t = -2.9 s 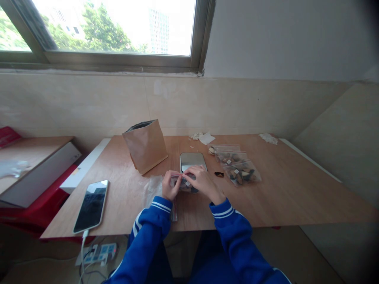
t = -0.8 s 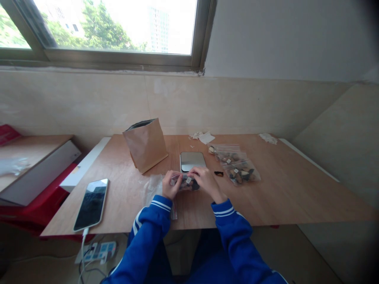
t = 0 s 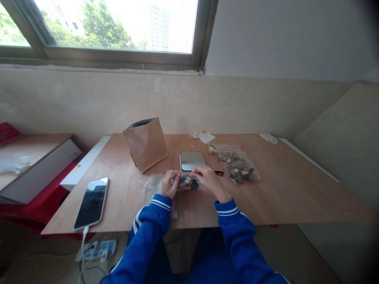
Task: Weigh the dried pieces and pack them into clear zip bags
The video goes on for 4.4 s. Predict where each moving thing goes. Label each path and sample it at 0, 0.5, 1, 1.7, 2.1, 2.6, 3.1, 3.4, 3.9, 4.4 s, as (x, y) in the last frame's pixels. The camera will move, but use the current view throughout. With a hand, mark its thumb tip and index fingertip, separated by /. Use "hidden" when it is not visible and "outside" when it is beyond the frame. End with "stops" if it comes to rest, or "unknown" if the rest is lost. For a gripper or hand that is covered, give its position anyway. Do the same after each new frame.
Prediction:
clear zip bag of dried pieces: (188, 182) (187, 181) (185, 181) (186, 180) (186, 182) (253, 187) (255, 186) (252, 180) stops
dark brown dried piece: (219, 173) (219, 173) (219, 173) (219, 173) (219, 173) (219, 173) (219, 173) (219, 173) (209, 162) (197, 160)
left hand: (179, 174)/(181, 175) (170, 171)/(177, 174) (166, 171)/(173, 175) (164, 170)/(172, 176) (165, 170)/(172, 181) (169, 171)/(177, 181) (171, 172)/(178, 183) stops
right hand: (191, 174)/(191, 177) (192, 174)/(193, 177) (195, 173)/(196, 177) (203, 168)/(203, 173) (200, 172)/(198, 175) (264, 171)/(261, 176) (243, 173)/(250, 169) (223, 173)/(222, 166) (209, 165)/(205, 161) (217, 166)/(212, 163)

